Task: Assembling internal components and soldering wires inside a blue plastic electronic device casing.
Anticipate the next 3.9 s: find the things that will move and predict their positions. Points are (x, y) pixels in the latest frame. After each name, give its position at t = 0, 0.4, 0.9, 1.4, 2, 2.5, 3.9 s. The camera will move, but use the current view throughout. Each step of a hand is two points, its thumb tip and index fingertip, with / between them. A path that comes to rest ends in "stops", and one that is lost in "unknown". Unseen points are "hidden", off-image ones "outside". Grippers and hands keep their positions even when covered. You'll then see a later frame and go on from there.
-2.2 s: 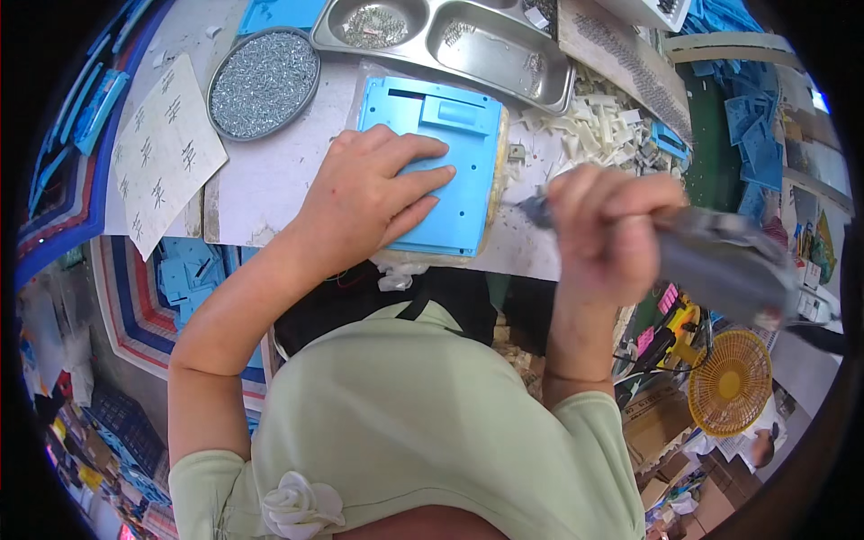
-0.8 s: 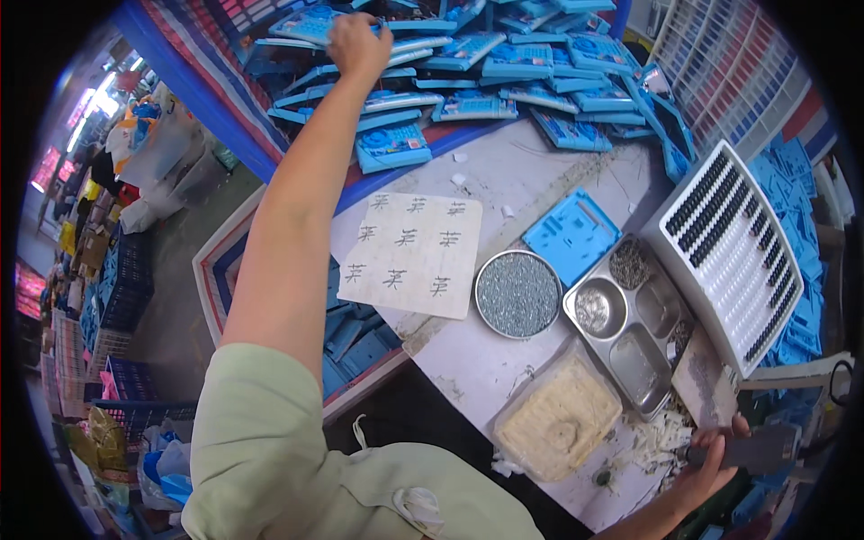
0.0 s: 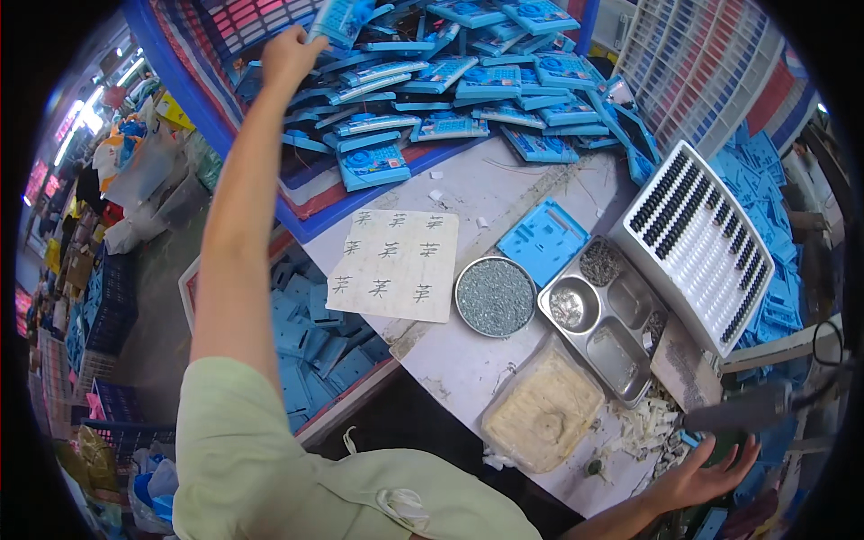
open blue casing with circuit board and wires: (340, 20) (524, 400) (556, 424) (560, 410) stops
left hand: (325, 41)/(305, 48) (434, 327)/(461, 322) (539, 365)/(558, 360) (522, 442)/(548, 432) (475, 428)/(476, 424) (483, 435)/(490, 426) (480, 432)/(495, 427)
right hand: (725, 438)/(756, 442) (616, 364)/(553, 338) (596, 429)/(610, 414) (587, 441)/(588, 437) (502, 448)/(515, 437) (492, 441)/(507, 429) (558, 450)/(563, 443)

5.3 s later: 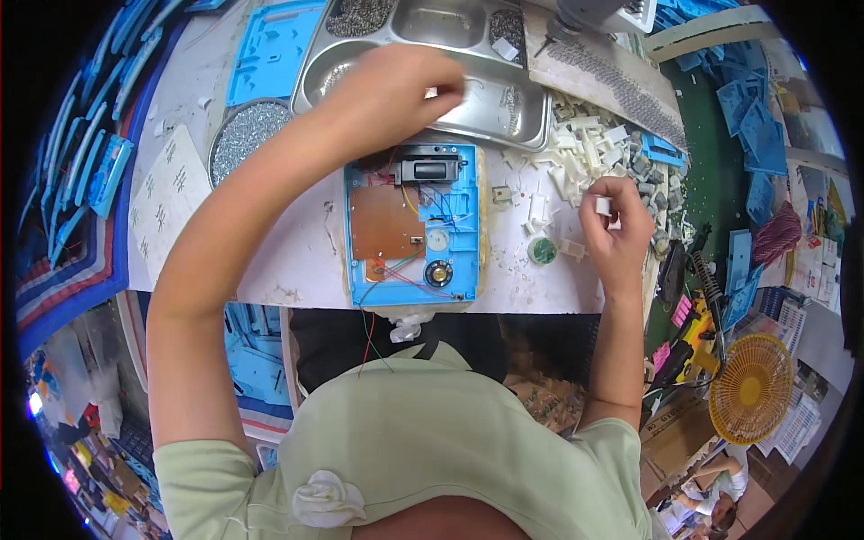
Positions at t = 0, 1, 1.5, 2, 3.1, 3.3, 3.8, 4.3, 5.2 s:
white plastic slider piece: (603, 207) (523, 262) (454, 308) (481, 366) (529, 285) (488, 251) (459, 242) stops
left hand: (449, 98)/(450, 88) (484, 88)/(484, 80) (397, 291)/(414, 281) (447, 360)/(460, 362) (457, 236)/(456, 225) (422, 224)/(421, 217) (421, 224)/(420, 218) (432, 230)/(438, 215) (418, 250)/(415, 236)
right hand: (583, 198)/(590, 190) (581, 248)/(593, 224) (443, 306)/(427, 279) (493, 382)/(465, 345) (523, 302)/(530, 272) (503, 267)/(504, 244) (478, 256)/(474, 231) (473, 260)/(473, 239) (584, 228)/(581, 211)

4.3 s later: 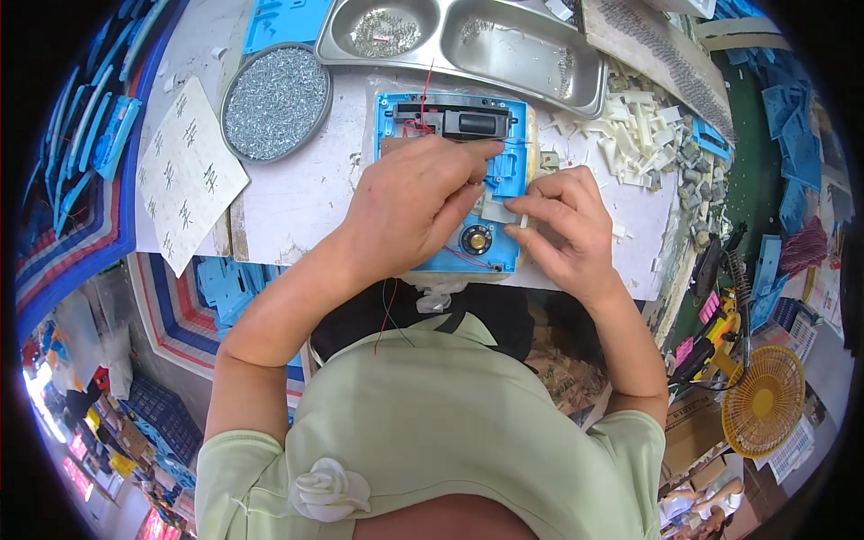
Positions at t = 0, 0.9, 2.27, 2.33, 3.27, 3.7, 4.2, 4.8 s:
small grey plastic button piece: hidden hidden (645, 221) (646, 225) (605, 232) (589, 223) (512, 263) (503, 266)
left hand: (471, 192)/(480, 175) (454, 212)/(454, 196) (636, 46)/(627, 41) (632, 45)/(627, 42) (458, 240)/(472, 224) (458, 268)/(470, 255) (481, 282)/(489, 256) (472, 275)/(477, 264)
right hand: (512, 229)/(515, 206) (631, 208)/(629, 189) (630, 235)/(645, 198) (631, 240)/(646, 204) (606, 252)/(609, 218) (602, 236)/(593, 203) (510, 286)/(503, 225) (507, 274)/(512, 255)

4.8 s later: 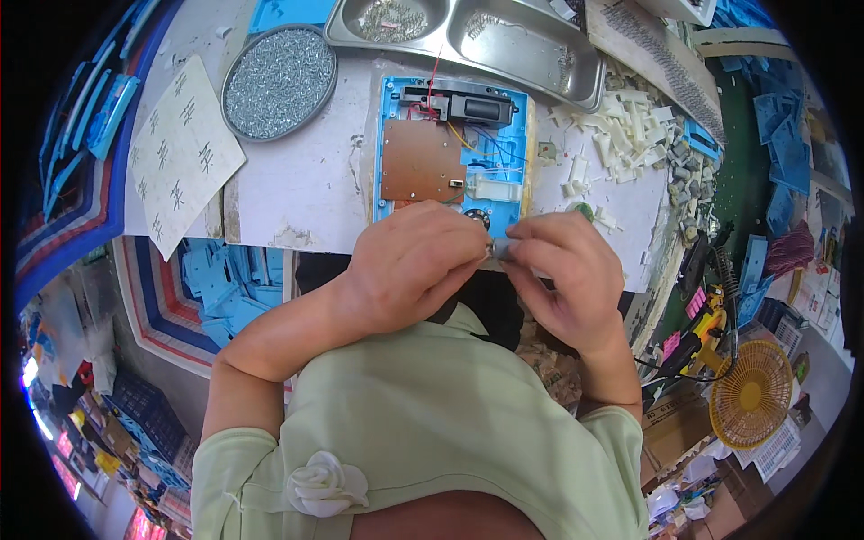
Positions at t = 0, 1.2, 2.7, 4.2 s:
small grey plastic button piece: (502, 248) (597, 212) hidden (496, 153)
left hand: (470, 258)/(478, 245) (477, 157)/(501, 148) (416, 191)/(426, 174) (478, 145)/(479, 137)
right hand: (505, 258)/(513, 236) (587, 224)/(615, 204) (478, 141)/(475, 129) (507, 152)/(519, 144)

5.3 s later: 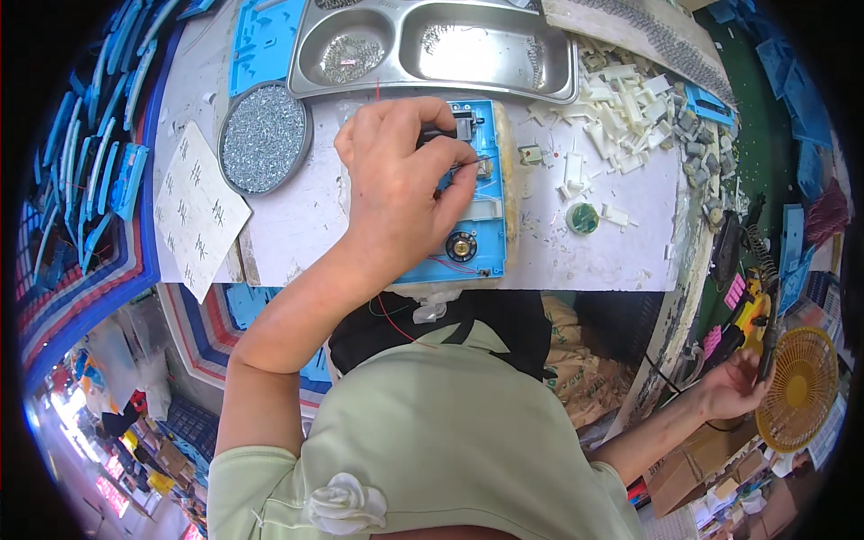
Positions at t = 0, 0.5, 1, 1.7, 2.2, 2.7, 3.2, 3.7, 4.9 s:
black-handled soldering iron: (769, 337) (592, 258) (571, 241) (555, 228) (562, 232) (573, 234) (570, 240) (558, 242) (579, 238)
left hand: (462, 173)/(464, 160) (461, 172)/(466, 159) (460, 168)/(465, 156) (462, 168)/(467, 156) (463, 168)/(463, 159) (458, 167)/(466, 154) (459, 187)/(465, 173) (459, 187)/(460, 176) (402, 135)/(390, 111)
right hand: (769, 377)/(769, 356) (594, 290)/(620, 271) (568, 267)/(592, 248) (557, 259)/(582, 236) (569, 259)/(591, 240) (577, 261)/(602, 241) (576, 266)/(598, 247) (567, 269)/(587, 249) (594, 264)/(617, 244)

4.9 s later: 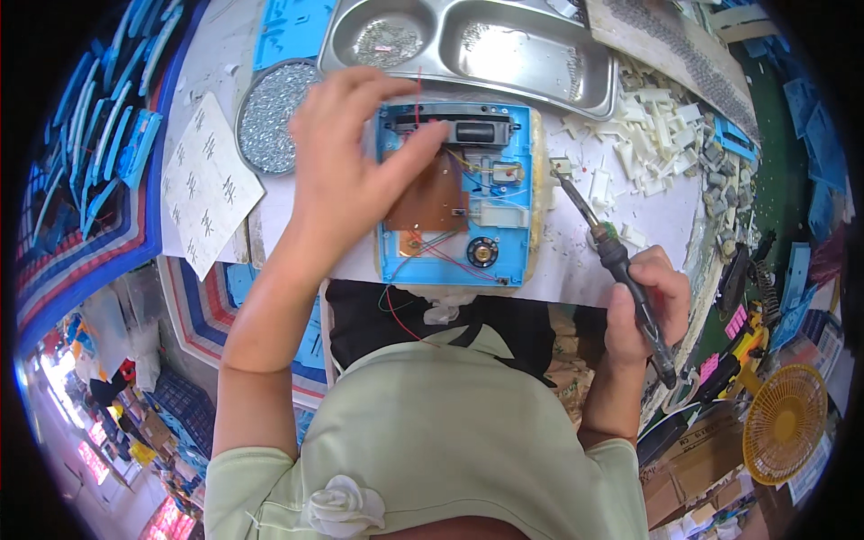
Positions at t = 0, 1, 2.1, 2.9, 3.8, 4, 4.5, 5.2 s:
black-handled soldering iron: (618, 265) (626, 259) (578, 171) (550, 239) (560, 240) (554, 233) (548, 224) (550, 224)
left hand: (436, 131)/(426, 105) (444, 208)/(466, 189) (448, 166)/(436, 161) (448, 162)/(442, 157) stops
right hand: (611, 284)/(636, 267) (616, 277)/(645, 263) (552, 204)/(581, 168) (539, 252)/(555, 231) (555, 253)/(563, 232) (550, 247)/(558, 226) (544, 238)/(550, 214) (545, 239)/(554, 214)

